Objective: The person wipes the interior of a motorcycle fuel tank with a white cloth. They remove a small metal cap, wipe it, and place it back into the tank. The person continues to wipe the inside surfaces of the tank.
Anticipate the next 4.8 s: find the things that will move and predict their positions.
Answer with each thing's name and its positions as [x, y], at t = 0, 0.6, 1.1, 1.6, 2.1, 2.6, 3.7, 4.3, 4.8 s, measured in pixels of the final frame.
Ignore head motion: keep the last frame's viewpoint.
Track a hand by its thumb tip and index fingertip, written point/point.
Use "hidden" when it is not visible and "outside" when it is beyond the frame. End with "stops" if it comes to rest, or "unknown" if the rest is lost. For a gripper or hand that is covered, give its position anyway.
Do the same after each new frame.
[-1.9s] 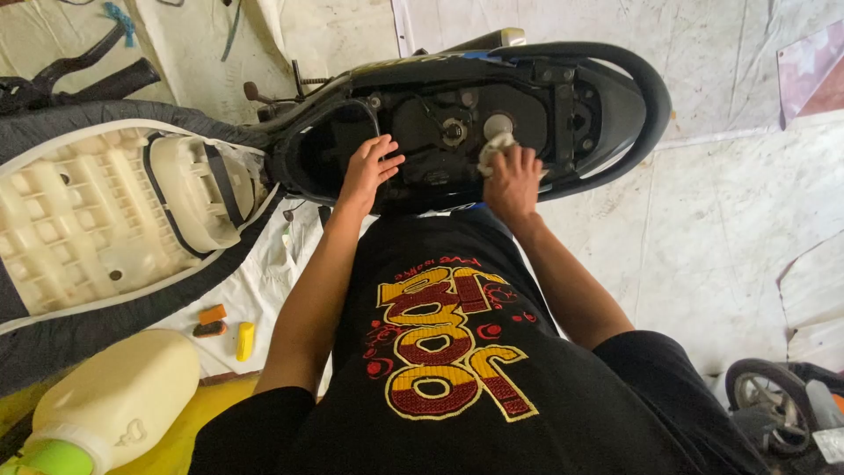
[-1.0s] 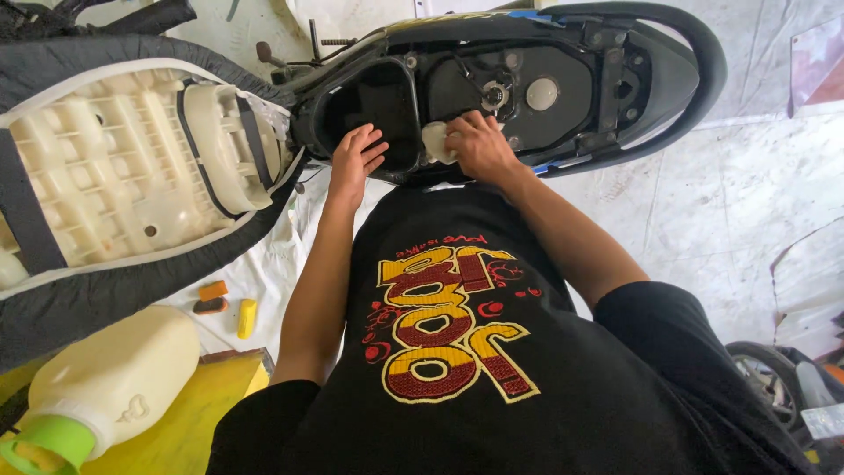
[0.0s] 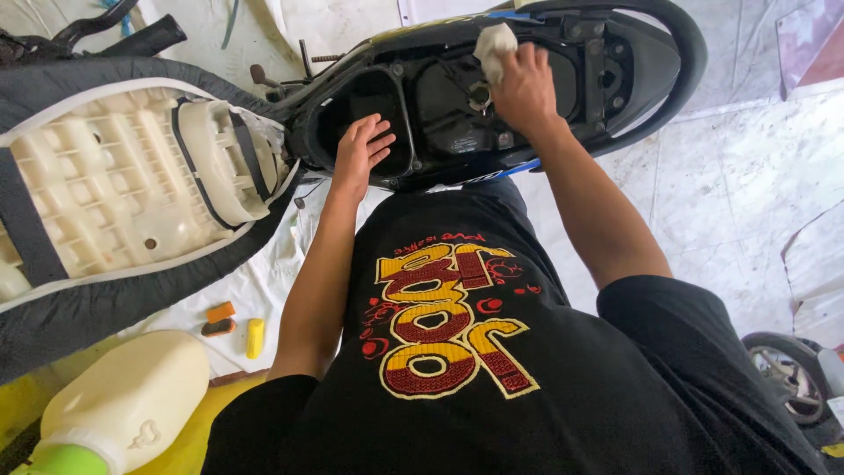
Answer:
white cloth: [494, 50] [484, 99] [504, 80] [476, 55] [474, 115] [446, 159] [429, 109] [433, 132] [420, 127]
left hand: [370, 118]/[378, 115] [369, 117]/[379, 113] [404, 109]/[411, 106] [403, 115]/[411, 111] [412, 111]/[399, 110] [416, 117]/[418, 111] [421, 101]/[427, 99] [361, 111]/[375, 109] [362, 102]/[378, 101]
right hand: [499, 84]/[502, 55] [489, 122]/[491, 91] [499, 110]/[505, 79] [483, 78]/[480, 54] [492, 122]/[490, 102] [468, 172]/[454, 159] [429, 145]/[424, 93] [442, 132]/[427, 130] [432, 140]/[418, 133]

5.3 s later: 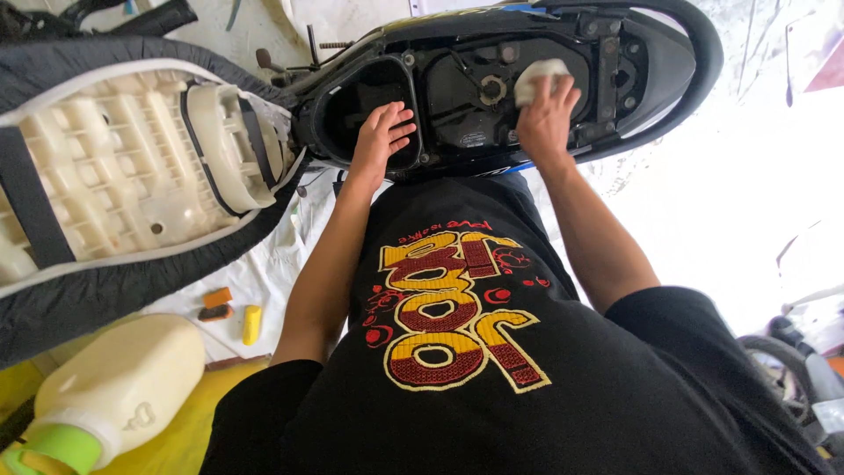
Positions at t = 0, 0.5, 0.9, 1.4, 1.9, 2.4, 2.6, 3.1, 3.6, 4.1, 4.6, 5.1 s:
white cloth: [538, 79] [456, 58] [445, 104] [536, 97] [505, 58] [541, 138] [553, 129] [498, 83] [538, 120] [515, 115] [482, 112] [454, 97]
left hand: [391, 105]/[403, 105] [391, 111]/[402, 109] [412, 114]/[398, 109] [427, 115]/[424, 114] [439, 99]/[432, 88] [488, 78]/[445, 72] [496, 90]/[445, 78] [518, 132]/[504, 110] [498, 152]/[502, 134] [481, 155]/[468, 130] [478, 130]/[452, 100] [452, 98]/[436, 81]
right hand: [530, 109]/[533, 81] [463, 81]/[456, 56] [452, 128]/[435, 115] [555, 90]/[539, 86] [520, 82]/[500, 74] [561, 153]/[537, 147] [563, 131]/[548, 115] [509, 98]/[501, 76] [531, 143]/[529, 125] [505, 143]/[493, 128] [495, 101]/[479, 86] [544, 107]/[538, 78]

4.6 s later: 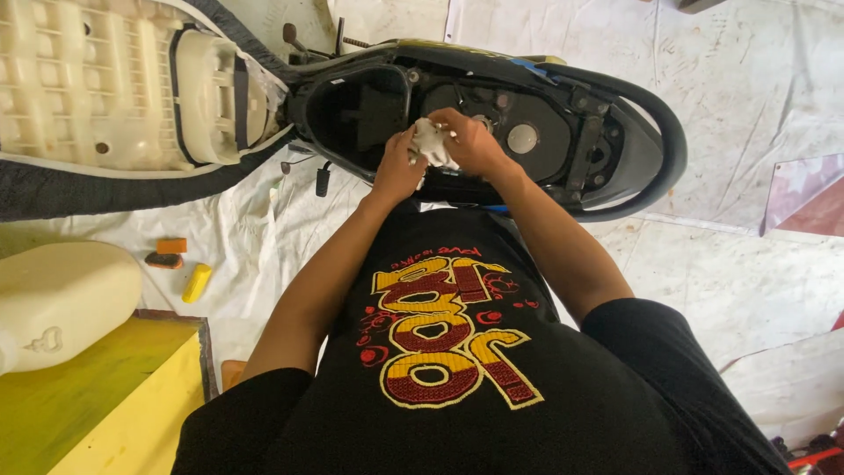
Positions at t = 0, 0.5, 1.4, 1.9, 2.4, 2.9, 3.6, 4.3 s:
white cloth: [433, 142] [413, 122] [408, 89] [418, 143] [424, 143] [440, 105] [454, 160] [438, 67]
round metal fuel cap: [522, 139] [522, 139] [522, 139] [522, 139] [522, 139] [522, 139] [505, 124] [493, 113]
left hand: [426, 158]/[410, 125] [411, 122]/[400, 104] [410, 108]/[411, 83] [405, 148]/[414, 133] [416, 144]/[418, 129] [430, 117]/[429, 102] [448, 169]/[442, 155] [436, 110]/[444, 67]
right hand: [443, 136]/[432, 118] [489, 153]/[487, 126] [475, 139]/[476, 118] [489, 119]/[514, 107] [491, 126]/[517, 113] [493, 130]/[510, 114] [492, 145]/[496, 117] [477, 131]/[497, 97]

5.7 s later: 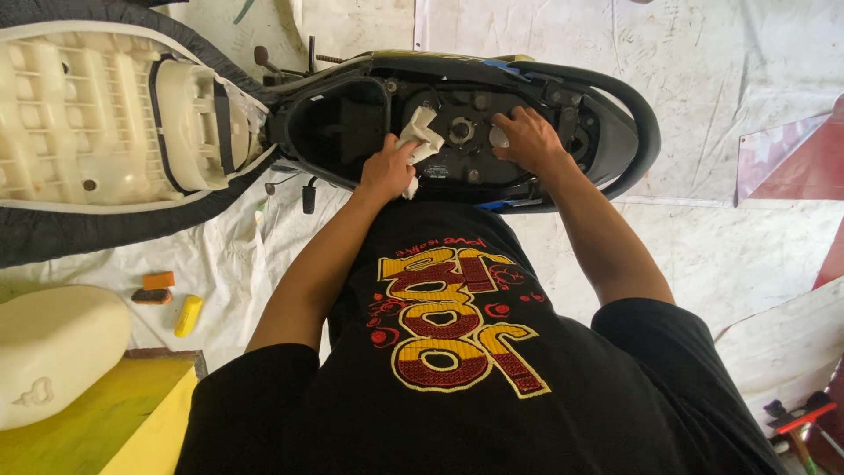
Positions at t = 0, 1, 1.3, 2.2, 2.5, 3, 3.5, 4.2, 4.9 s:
white cloth: [419, 140] [459, 128] [464, 94] [486, 141] [455, 182] [489, 192] [479, 165] [493, 167] [452, 151]
round metal fuel cap: [500, 135] hidden hidden [457, 151] [457, 151] [448, 169] [456, 170] [425, 162] [388, 156]
left hand: [410, 169]/[419, 141] [452, 138]/[457, 130] [450, 136]/[425, 112] [398, 163]/[395, 148] [441, 167]/[442, 141] [444, 186]/[453, 154] [458, 186]/[455, 152] [438, 169]/[423, 141] [401, 169]/[389, 142]
right hand: [497, 155]/[497, 120] [465, 175]/[463, 130] [469, 118]/[470, 95] [483, 166]/[485, 149] [458, 197]/[459, 183] [505, 177]/[506, 164] [478, 163]/[472, 135] [492, 161]/[498, 148] [454, 151]/[455, 131]

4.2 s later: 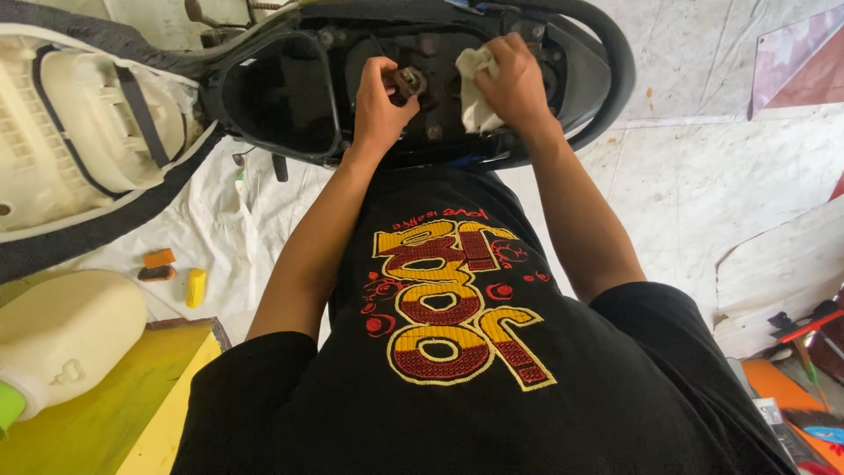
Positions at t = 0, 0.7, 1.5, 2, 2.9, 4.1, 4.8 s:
white cloth: [477, 87] [430, 72] [532, 67] [508, 90] [514, 19] [529, 78] [515, 86]
round metal fuel cap: [400, 87] [355, 86] [372, 85] [423, 50] [383, 70] stops
left hand: [416, 95]/[395, 63] [376, 100]/[360, 70] [396, 104]/[381, 72] [437, 74]/[424, 36] [450, 75]/[418, 50] [466, 70]/[464, 84] [468, 88]/[459, 95]
right hand: [476, 78]/[481, 63] [432, 72]/[432, 48] [528, 118]/[520, 97] [512, 99]/[517, 62] [533, 17]/outside [479, 95]/[468, 84] [476, 109]/[465, 96]

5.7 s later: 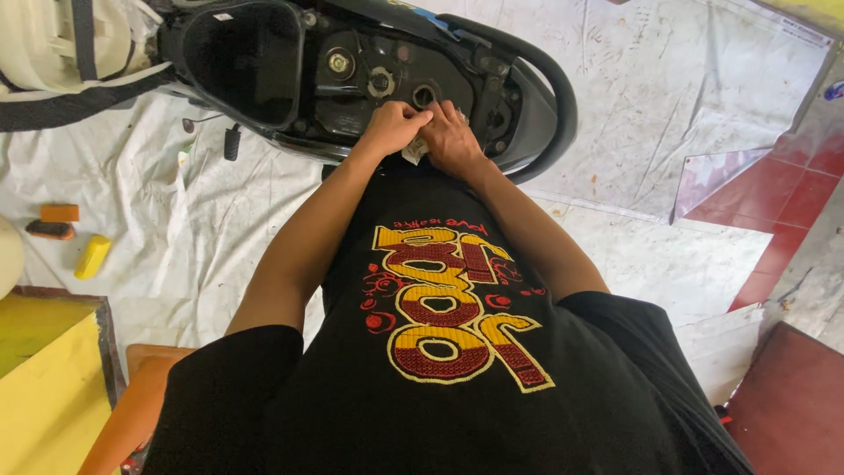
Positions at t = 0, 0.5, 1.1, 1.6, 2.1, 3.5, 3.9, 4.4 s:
white cloth: [418, 148] [411, 147] [399, 123] [403, 125] [362, 145] hidden hidden [406, 137]
round metal fuel cap: [338, 62] [338, 62] [338, 62] [338, 62] [312, 71] [238, 25] stops
left hand: [429, 113]/[416, 118] [424, 105]/[415, 111] [379, 90]/[375, 76] [345, 88]/[328, 61] [350, 97]/[337, 66] [419, 143]/[403, 79] [384, 172]/[390, 94] [365, 172]/[371, 96]
right hand: [434, 144]/[419, 121] [427, 133]/[411, 113] [402, 105]/[395, 85] [410, 117]/[401, 93] [363, 151]/[357, 129] [384, 124]/[377, 105] [371, 138]/[368, 114] [357, 139]/[353, 109]

